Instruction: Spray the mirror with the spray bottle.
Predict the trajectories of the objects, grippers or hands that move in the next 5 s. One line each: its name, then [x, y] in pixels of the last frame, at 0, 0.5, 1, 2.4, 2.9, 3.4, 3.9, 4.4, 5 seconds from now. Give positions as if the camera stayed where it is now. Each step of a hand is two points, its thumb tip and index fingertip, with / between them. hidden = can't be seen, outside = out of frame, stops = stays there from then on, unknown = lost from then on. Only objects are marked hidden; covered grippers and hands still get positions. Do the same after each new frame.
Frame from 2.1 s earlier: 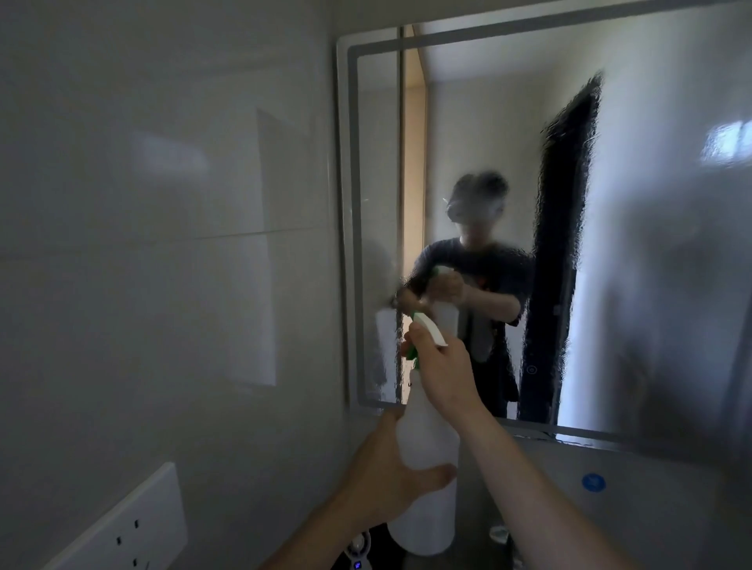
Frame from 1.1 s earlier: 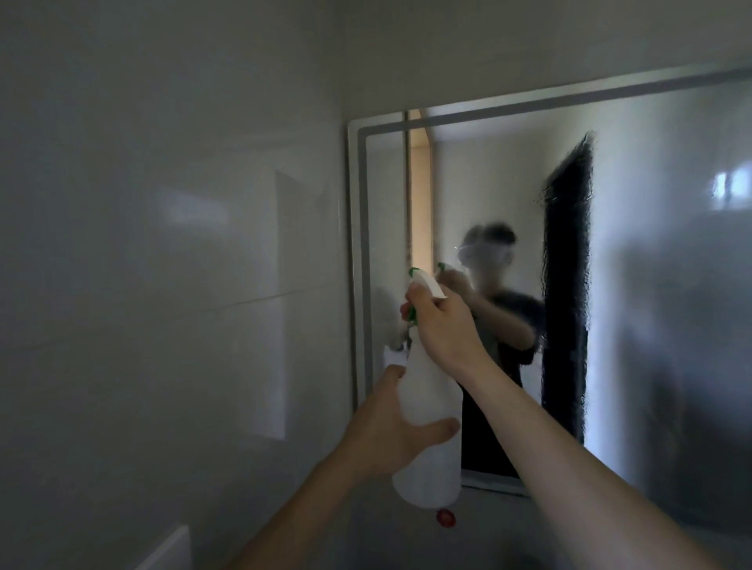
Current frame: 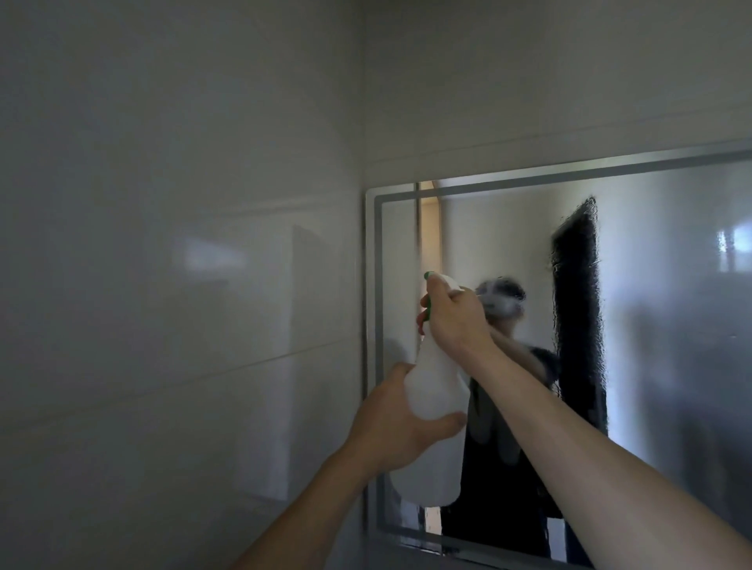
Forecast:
white spray bottle with green trigger: [435, 394] [431, 330] [425, 312] [608, 319] outside outside outside outside outside
left hand: [468, 418]/[428, 380] [461, 352]/[426, 321] [451, 334]/[415, 303] [665, 349]/[610, 311] outside outside outside outside outside
right hand: [432, 277]/[420, 307] [427, 213]/[412, 246] [424, 190]/[409, 223] [615, 184]/[595, 231] outside outside outside outside outside

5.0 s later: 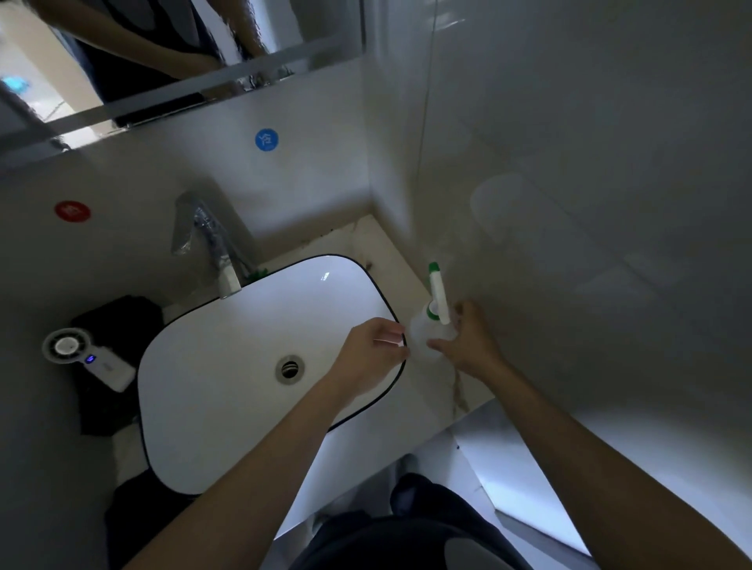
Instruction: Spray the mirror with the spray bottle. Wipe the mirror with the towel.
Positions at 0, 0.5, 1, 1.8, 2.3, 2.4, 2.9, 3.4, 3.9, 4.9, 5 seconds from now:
purple towel: [143, 515] [143, 515] [143, 515] [143, 515] [133, 539] [121, 542] [98, 565] [213, 372] [242, 376] [123, 147] [121, 140]
left hand: [402, 350]/[401, 334] [347, 390]/[354, 377] [172, 532]/[173, 511] outside outside outside outside [165, 412]/[173, 403] [208, 274]/[209, 289] outside outside
right hand: [428, 345]/[453, 313] [403, 377]/[412, 374] [227, 431]/[228, 424] [197, 540]/[214, 526] [171, 559]/[177, 553] [150, 564]/[155, 557] [31, 527]/[44, 520] [176, 323]/[192, 320] [237, 305]/[256, 297] unknown

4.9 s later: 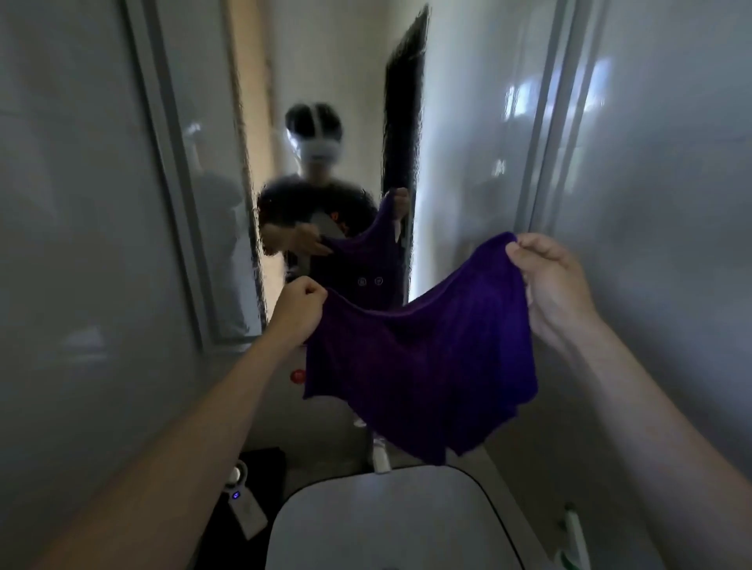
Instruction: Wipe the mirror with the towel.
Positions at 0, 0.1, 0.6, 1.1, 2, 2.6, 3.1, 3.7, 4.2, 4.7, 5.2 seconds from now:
purple towel: [423, 362] [426, 359] [446, 305] [456, 238] [522, 131] [529, 64] [490, 127] [506, 71] [445, 134] [529, 133] [445, 56]
left hand: [320, 291]/[327, 300] [335, 275]/[345, 286] [464, 193]/[466, 207] [490, 162]/[503, 162] [445, 73]/outside [433, 67]/outside [440, 74]/outside [393, 72]/outside [393, 70]/outside [392, 72]/outside [398, 62]/outside
right hand: [504, 249]/[505, 249] [495, 234]/[495, 237] [481, 220]/[448, 190] [448, 225]/[492, 171] [511, 59]/[531, 17] outside [468, 64]/[482, 12] outside [417, 82]/[418, 27] [509, 72]/[520, 22] outside

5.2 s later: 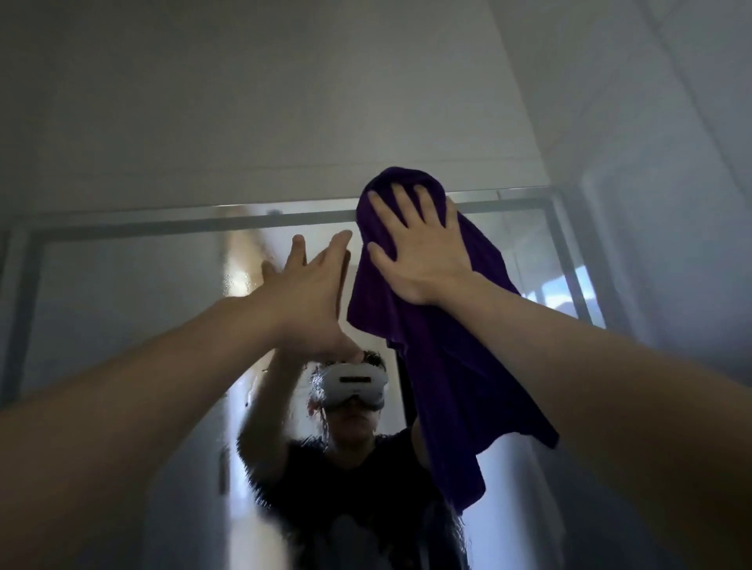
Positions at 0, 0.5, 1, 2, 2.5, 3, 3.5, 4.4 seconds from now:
purple towel: [435, 329] [440, 481] [432, 344] [457, 425] [315, 370] [324, 461] [257, 378] [204, 381]
left hand: [365, 360]/[352, 231] [272, 373]/[261, 248] [270, 369]/[259, 249] [232, 387]/[247, 250] [142, 426]/[147, 272] [142, 424]/[145, 272] [125, 427]/[125, 268] outside/[20, 307]
right hand: [372, 243]/[376, 191] [359, 467]/[323, 393] [362, 256]/[359, 202] [395, 355]/[370, 297] [234, 293]/[219, 239] [245, 441]/[198, 386] [171, 286]/[166, 229] [121, 281]/[116, 220]

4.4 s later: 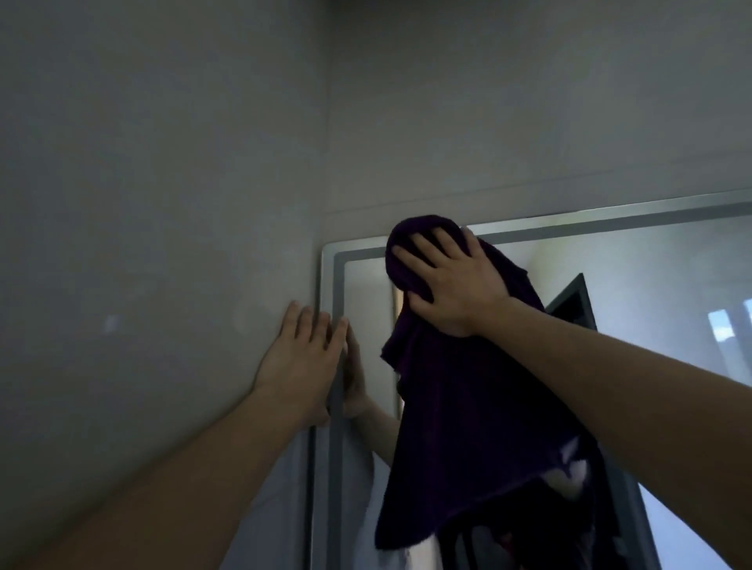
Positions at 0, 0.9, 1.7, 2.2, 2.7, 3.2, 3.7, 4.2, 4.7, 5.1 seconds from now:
purple towel: [470, 376] [452, 369] [364, 561] outside outside outside outside outside outside outside
left hand: [330, 408]/[343, 307] [328, 397]/[336, 307] [357, 351]/[367, 295] [345, 414]/[378, 326] [530, 481]/[541, 389] [657, 523]/[669, 447] [666, 521]/[676, 451] [668, 519]/[671, 448] [680, 523]/[685, 448] [667, 520]/[674, 445]
right hand: [406, 290]/[397, 242] [391, 275]/[386, 233] [300, 497]/[310, 424] [417, 565]/[400, 478] [707, 547]/[680, 451] outside outside outside outside outside

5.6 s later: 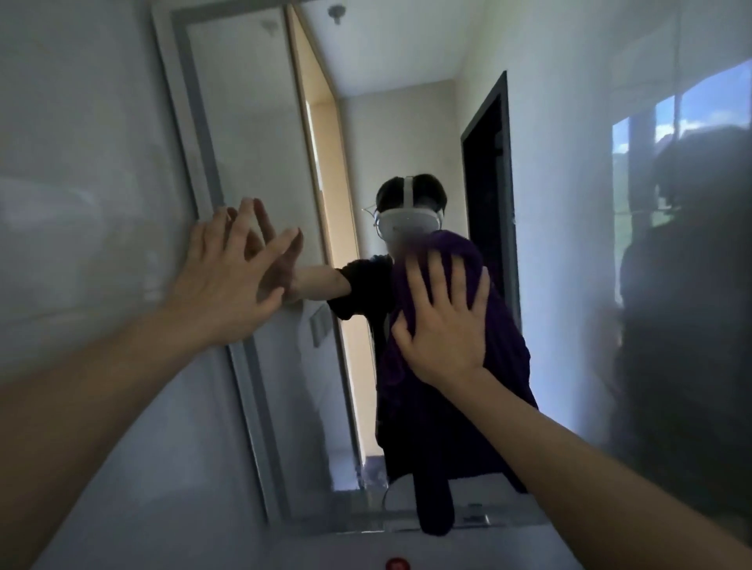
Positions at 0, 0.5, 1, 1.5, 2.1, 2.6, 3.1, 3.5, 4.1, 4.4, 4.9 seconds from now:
purple towel: [452, 376] [328, 403] [292, 438] [317, 481] [363, 473] [325, 523] [467, 503] [561, 489] [450, 521] [367, 524] [430, 515]
left hand: [284, 289]/[288, 223] [251, 276]/[262, 216] [278, 293]/[259, 216] [296, 325]/[257, 220] [288, 388]/[307, 334] [283, 400]/[309, 335] [304, 403]/[310, 334] [371, 415]/[411, 366] [429, 386]/[468, 355] stops
right hand: [404, 310]/[417, 251] [272, 367]/[261, 315] [234, 405]/[233, 348] [269, 463]/[253, 410] [309, 444]/[311, 383] [281, 519]/[266, 458] [420, 495]/[391, 439] [502, 473]/[493, 413] [409, 526]/[388, 476] [318, 533]/[304, 498] [401, 499]/[374, 465]

